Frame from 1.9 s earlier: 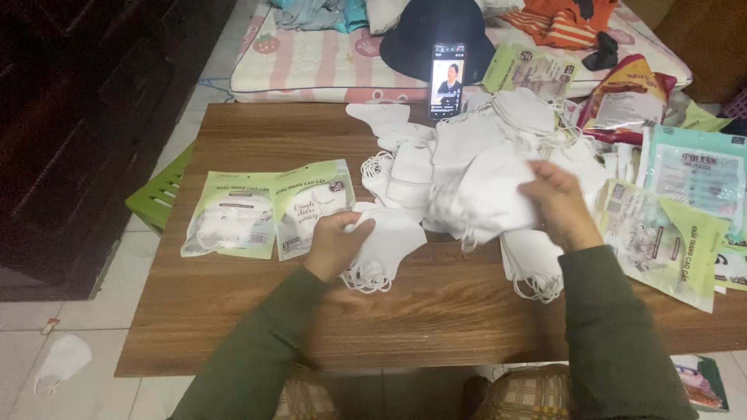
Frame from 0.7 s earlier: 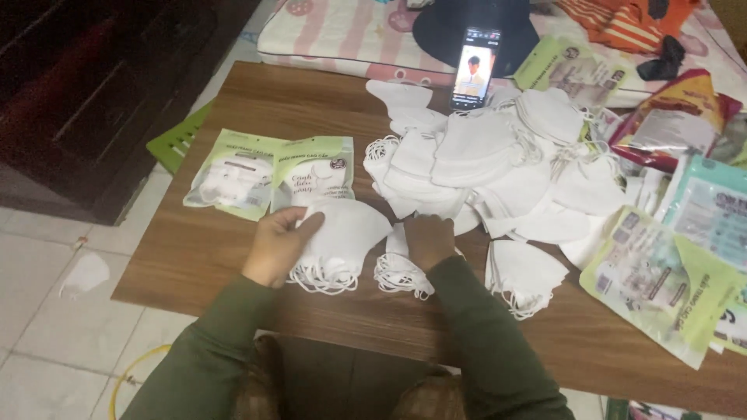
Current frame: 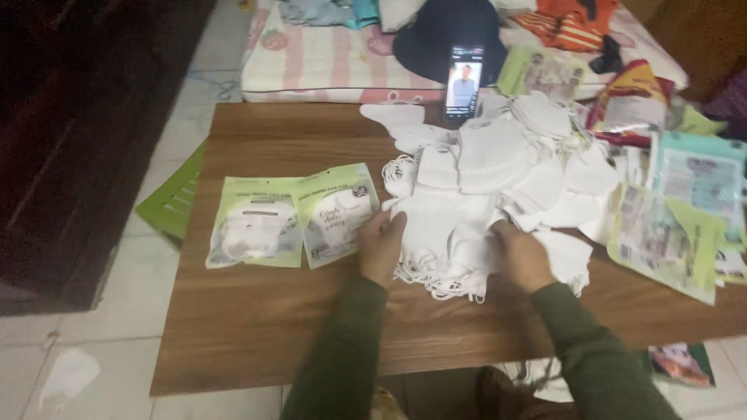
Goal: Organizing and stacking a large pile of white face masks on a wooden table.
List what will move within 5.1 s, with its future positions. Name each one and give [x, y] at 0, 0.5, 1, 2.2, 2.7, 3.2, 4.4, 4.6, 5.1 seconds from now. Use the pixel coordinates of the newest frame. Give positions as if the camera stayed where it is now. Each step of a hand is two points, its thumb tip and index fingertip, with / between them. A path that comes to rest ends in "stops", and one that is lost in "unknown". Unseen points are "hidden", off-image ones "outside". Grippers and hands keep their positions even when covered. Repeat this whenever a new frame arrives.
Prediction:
stack of white face masks: [427, 239] [428, 246] [418, 286] [395, 264] [411, 275] [439, 293] [439, 296] [437, 294] [432, 297]
small bunch of white face masks: [473, 259] [485, 235] hidden [449, 276] [460, 298] [500, 287] [532, 277] stops
left hand: [402, 213]/[400, 214] [412, 218]/[408, 216] [403, 255]/[401, 254] [377, 244]/[375, 241] [394, 252]/[392, 256] [428, 268]/[422, 267] [422, 263]/[431, 269] [416, 247]/[434, 265] [426, 268]/[430, 278]
right hand: [495, 258]/[492, 228] [514, 219]/[511, 216] [443, 271]/[442, 271] [451, 272]/[460, 257] [462, 303]/[468, 267] [508, 295]/[521, 267] [457, 273]/[460, 271] [456, 272]/[458, 270] [446, 275]/[449, 272]

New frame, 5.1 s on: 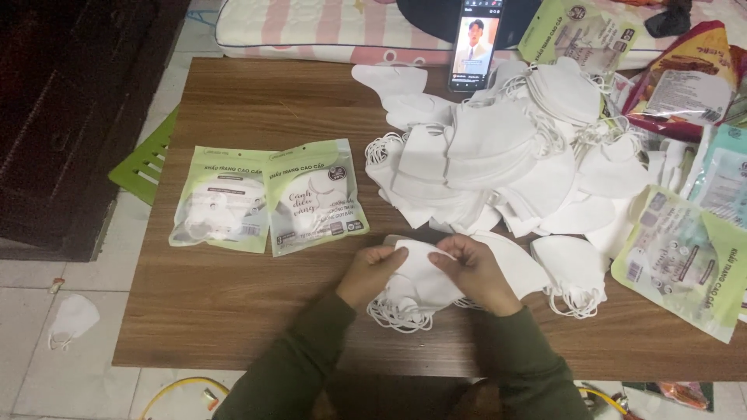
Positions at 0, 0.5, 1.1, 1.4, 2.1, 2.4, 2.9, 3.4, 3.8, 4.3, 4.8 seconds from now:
stack of white face masks: [417, 280] [424, 283] [387, 242] [381, 237] [376, 234] [377, 235] [404, 273] [403, 274] [358, 227] [366, 235] [382, 241]
left hand: [409, 251]/[414, 261] [410, 252]/[413, 260] [357, 221]/[369, 214] [346, 216]/[362, 212] [357, 220]/[367, 215] [361, 225]/[372, 221] [383, 233]/[398, 234] [383, 237]/[392, 236] [340, 217]/[346, 209] [351, 224]/[357, 213] [363, 231]/[375, 226]
right hand: [431, 257]/[434, 253] [473, 249]/[472, 243] [429, 273]/[439, 252] [431, 271]/[436, 261] [432, 257]/[432, 251] [442, 251]/[443, 234] [426, 254]/[424, 243] [408, 270]/[415, 245] [427, 263]/[432, 247] [426, 269]/[435, 244] [439, 249]/[442, 244]

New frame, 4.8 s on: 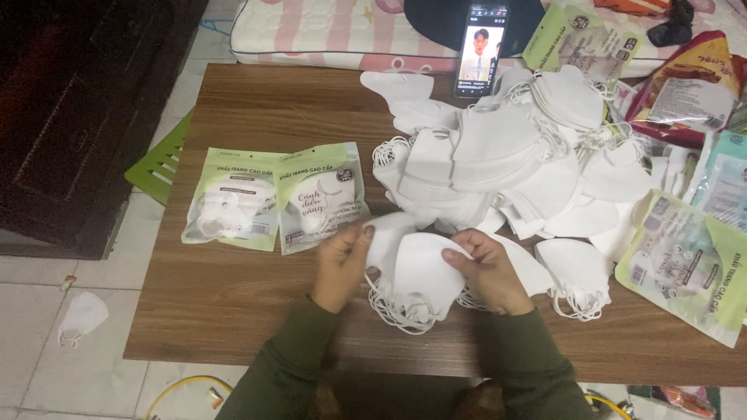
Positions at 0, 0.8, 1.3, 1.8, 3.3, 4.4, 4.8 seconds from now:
stack of white face masks: [389, 241] [414, 275] [415, 280] [373, 237] [365, 231] [408, 275] [410, 278]
left hand: [370, 231]/[381, 227] [399, 249]/[403, 235] [400, 266]/[417, 258] [359, 230]/[369, 219] [356, 225]/[360, 221] [392, 244]/[403, 247] [401, 253]/[410, 251]
right hand: [443, 251]/[447, 246] [422, 255]/[430, 243] [418, 258]/[421, 250] [428, 273]/[434, 252] [427, 268]/[431, 245] [444, 250]/[448, 247] [435, 252]/[437, 251]

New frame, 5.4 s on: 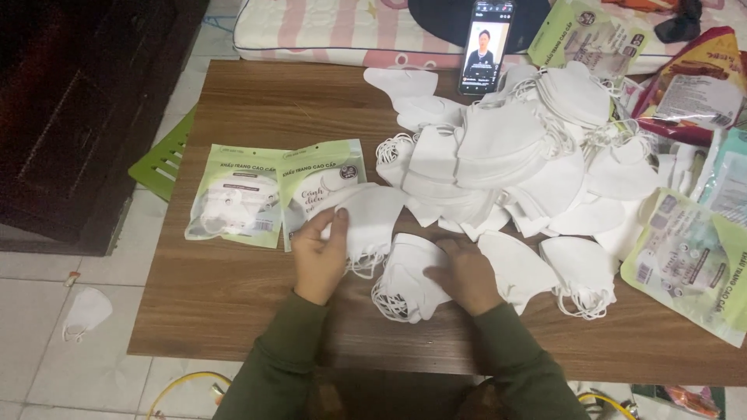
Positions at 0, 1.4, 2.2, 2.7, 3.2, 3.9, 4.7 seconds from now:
stack of white face masks: [365, 222] [394, 243] [404, 260] [375, 231] [383, 239] [413, 275] [375, 233]
left hand: [344, 214]/[351, 211] [387, 234]/[396, 233] [384, 238]/[383, 236] [355, 220]/[358, 218] [373, 228]/[375, 224] [408, 254]/[409, 249] [357, 220]/[359, 216]
right hand: [430, 271]/[439, 245] [439, 262]/[437, 255] [441, 243]/[443, 238] [426, 271]/[432, 258] [442, 263]/[441, 256] [429, 260]/[430, 256] [423, 268]/[429, 235]

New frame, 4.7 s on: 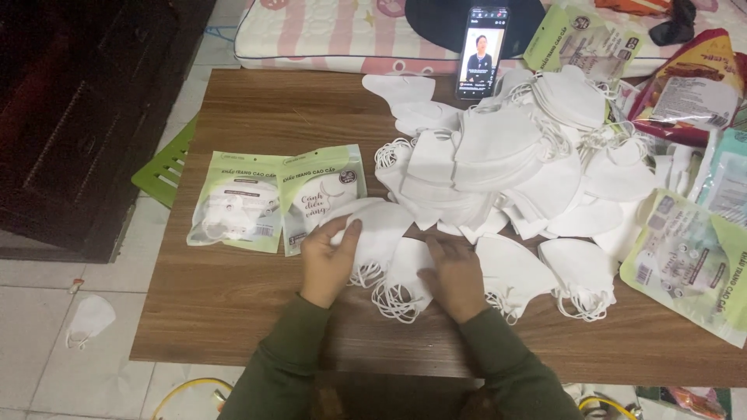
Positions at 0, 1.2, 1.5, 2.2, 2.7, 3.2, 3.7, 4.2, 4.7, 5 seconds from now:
stack of white face masks: [373, 237] [410, 278] [410, 279] [375, 237] [373, 238] [388, 251] [389, 261] [410, 276] [372, 233] [370, 231]
left hand: [356, 223]/[358, 220] [396, 246]/[404, 245] [396, 244]/[405, 247] [356, 224]/[356, 219] [357, 223]/[356, 220] [385, 237]/[387, 235] [390, 241]/[394, 241] [393, 240]/[401, 245] [353, 223]/[351, 215] [349, 220]/[348, 214]
right hand: [423, 271]/[428, 238] [428, 262]/[427, 259] [428, 265]/[425, 263] [423, 267]/[433, 245] [425, 262]/[427, 251] [442, 256]/[442, 250] [447, 255]/[444, 251] [433, 253]/[434, 249] [437, 254]/[440, 246] [424, 272]/[432, 248]

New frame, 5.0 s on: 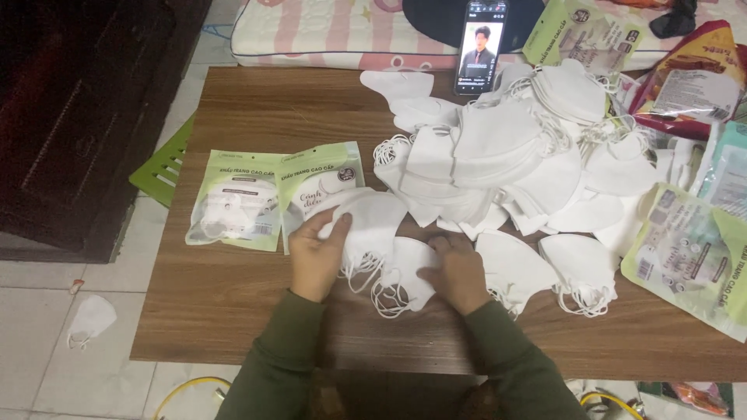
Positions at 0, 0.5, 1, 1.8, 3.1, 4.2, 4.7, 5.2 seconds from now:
stack of white face masks: [369, 229] [375, 235] [386, 250] [386, 250] [433, 267] stops
left hand: [348, 217]/[347, 211] [359, 222]/[357, 216] [368, 228]/[371, 212] [354, 218]/[355, 216] [408, 237]/[414, 233] [405, 235]/[420, 243] [403, 235]/[418, 240] [397, 234]/[411, 237]
right hand: [424, 269]/[432, 245] [439, 247]/[436, 243] [490, 222]/[485, 217] [446, 240]/[451, 235] [459, 237]/[461, 235] [460, 239]/[462, 232] [468, 233]/[470, 226] [464, 242]/[464, 244]

